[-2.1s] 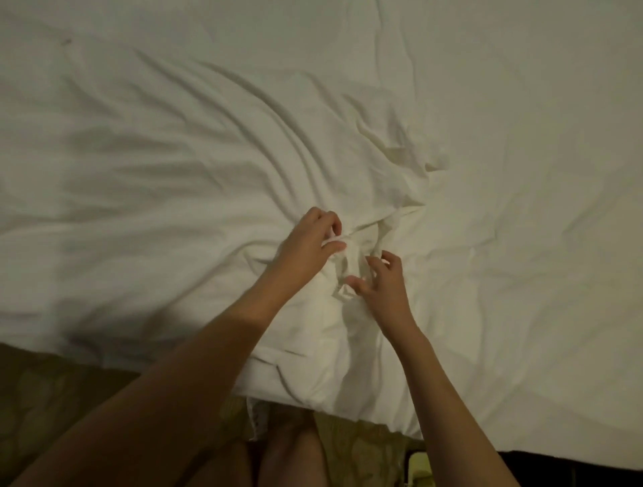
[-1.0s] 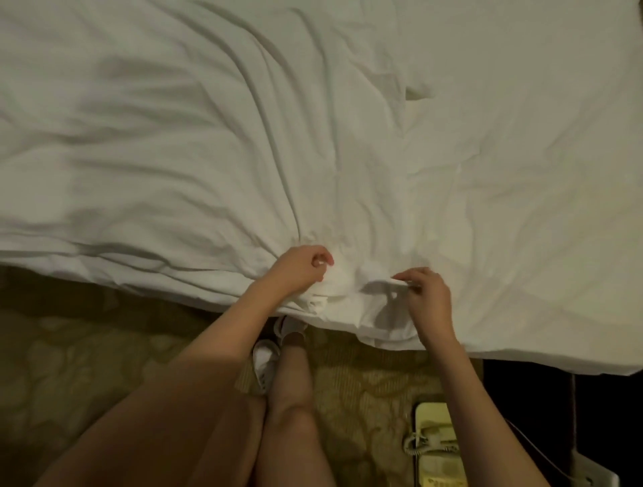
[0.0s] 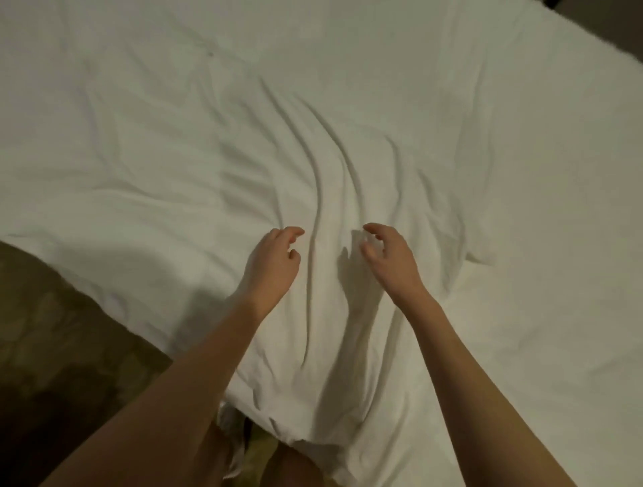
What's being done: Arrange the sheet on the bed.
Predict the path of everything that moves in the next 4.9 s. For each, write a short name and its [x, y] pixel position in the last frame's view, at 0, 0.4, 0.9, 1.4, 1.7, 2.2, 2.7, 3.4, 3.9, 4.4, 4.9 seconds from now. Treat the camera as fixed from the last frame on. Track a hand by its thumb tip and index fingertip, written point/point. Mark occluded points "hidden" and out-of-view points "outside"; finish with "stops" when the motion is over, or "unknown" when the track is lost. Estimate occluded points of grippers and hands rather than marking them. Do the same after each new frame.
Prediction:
white pillowcase: [256, 246] [256, 246] [255, 232] [257, 232] [254, 216] [256, 75] outside outside outside [323, 193] [322, 204]
left hand: [289, 252]/[302, 232] [185, 235]/[176, 217] [156, 242]/[98, 262] [167, 254]/[139, 276] [110, 227]/[73, 249] outside outside outside outside [172, 226]/[189, 202] [177, 221]/[181, 189]
right hand: [362, 239]/[364, 223] [262, 150]/[266, 129] [263, 127]/[271, 79] [264, 115]/[286, 100] [255, 68]/[266, 24] outside outside outside outside [404, 354]/[407, 325] [407, 334]/[414, 313]

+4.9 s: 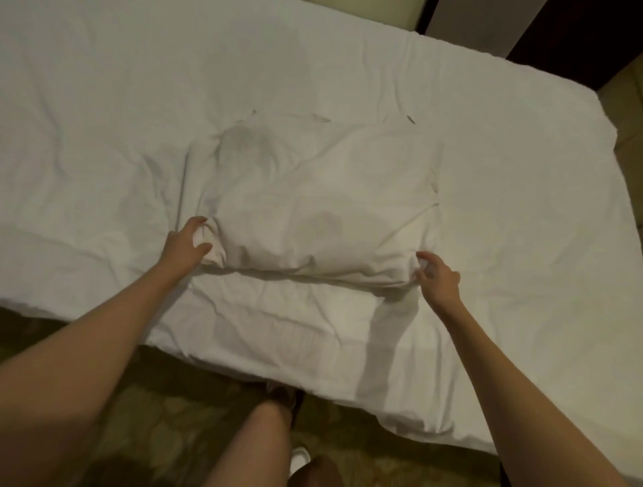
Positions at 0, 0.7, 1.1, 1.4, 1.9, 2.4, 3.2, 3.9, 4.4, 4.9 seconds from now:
white pillowcase: [316, 206] [308, 216] [308, 216] [309, 213] [319, 190] [321, 193] [321, 193] [332, 191] [299, 182] [238, 192]
left hand: [208, 247]/[202, 221] [301, 173]/[305, 153] [297, 178]/[295, 169] [292, 165]/[283, 146] [295, 127]/[279, 124] [316, 155]/[309, 133] [348, 212]/[345, 191] [370, 212]/[366, 198] [354, 163]/[352, 179] [214, 186]/[202, 180]
right hand: [419, 273]/[418, 258] [369, 193]/[376, 174] [345, 186]/[349, 172] [373, 176]/[393, 162] [378, 157]/[398, 159] [382, 175]/[392, 157] [395, 225]/[427, 207] [408, 215]/[433, 186] [342, 196]/[367, 144] [226, 184]/[230, 174]

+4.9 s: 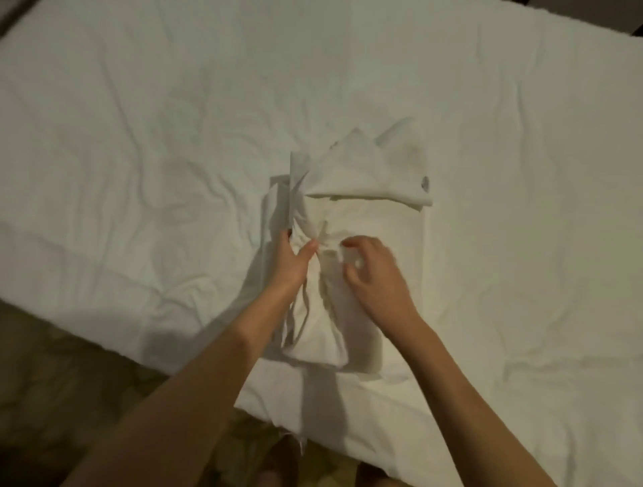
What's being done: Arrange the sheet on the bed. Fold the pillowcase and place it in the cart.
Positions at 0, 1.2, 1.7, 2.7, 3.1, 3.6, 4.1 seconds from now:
white pillowcase: [347, 256] [340, 248] [340, 248] [339, 251] [321, 256] [55, 251] outside
left hand: [317, 243]/[299, 230] [295, 157]/[282, 140] [317, 209]/[308, 197] [316, 244]/[274, 215] [290, 239]/[265, 206] outside outside
right hand: [343, 258]/[343, 239] [349, 180]/[341, 157] [342, 198]/[338, 176] [379, 252]/[386, 223] [369, 241]/[372, 202] [143, 193]/[129, 131] outside

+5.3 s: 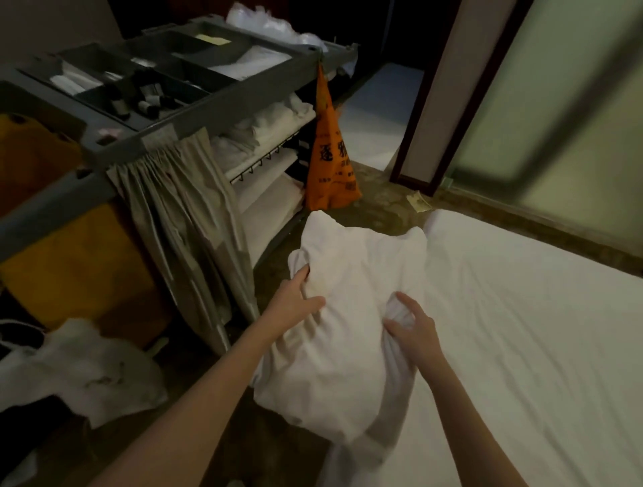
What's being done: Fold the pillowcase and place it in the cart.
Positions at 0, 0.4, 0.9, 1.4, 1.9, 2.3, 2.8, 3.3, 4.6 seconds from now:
white pillowcase: [342, 326] [331, 265] [327, 216] [304, 202] [274, 197] [261, 199] [269, 193] [260, 189] [242, 176]
left hand: [327, 293]/[307, 262] [311, 241]/[297, 222] [311, 204]/[285, 197] [285, 193]/[263, 188] [250, 193]/[231, 192] [237, 194]/[220, 205] [264, 192]/[231, 190] [249, 191]/[225, 180] [240, 183]/[228, 176]
right hand: [384, 320]/[394, 294] [361, 253]/[365, 233] [340, 199]/[334, 188] [309, 181]/[301, 171] [275, 173]/[271, 163] [272, 185]/[273, 172] [276, 178]/[275, 166] [267, 172]/[267, 157] [248, 175]/[245, 162]

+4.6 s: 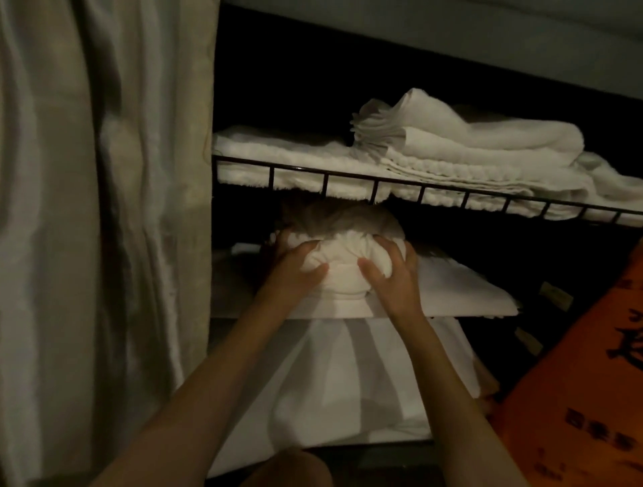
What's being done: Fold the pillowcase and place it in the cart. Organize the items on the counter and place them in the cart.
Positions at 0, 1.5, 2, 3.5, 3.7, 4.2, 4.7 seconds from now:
bunch of pale yellow sachets: hidden hidden [473, 63] [473, 63] [481, 58] [504, 55] [491, 54]
left hand: [328, 263]/[320, 237] outside outside [509, 35]/[501, 34] [514, 21]/[512, 10] [541, 16]/[529, 21] [524, 27]/[522, 9]
right hand: [360, 260]/[374, 237] outside outside [519, 44]/[516, 53] [530, 37]/[521, 44] [556, 23]/[546, 19] [534, 51]/[525, 47]

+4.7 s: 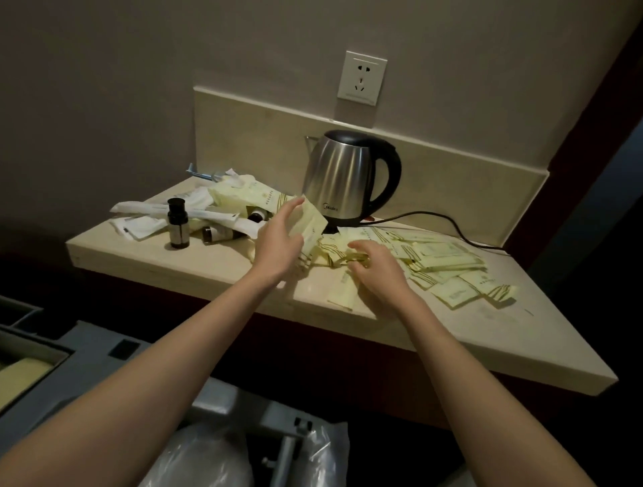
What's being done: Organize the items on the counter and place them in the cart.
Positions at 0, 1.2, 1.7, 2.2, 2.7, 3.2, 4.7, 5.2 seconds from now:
bunch of pale yellow sachets: [307, 229] [275, 232] [280, 229] [269, 234] [292, 246] [232, 218] [246, 224] [251, 235]
pale yellow sachet: [345, 288] [345, 288] [308, 264] [306, 271] [289, 232] [220, 200] hidden hidden
pale yellow sachet: hidden [303, 233] [303, 233] [303, 233] [303, 233] [303, 233] [281, 227] [292, 228]
left hand: [295, 237]/[303, 197] [263, 228]/[258, 184] [267, 224]/[280, 212] [253, 226]/[268, 213] [291, 225]/[274, 206] [208, 208]/[209, 185] [229, 216]/[225, 195] [229, 214]/[238, 201]
right hand: [346, 260]/[348, 240] [289, 262]/[302, 248] [299, 277]/[309, 253] [300, 268]/[310, 259] [296, 227]/[297, 234] [277, 236]/[279, 223] [292, 240]/[282, 222] [315, 223]/[304, 212]

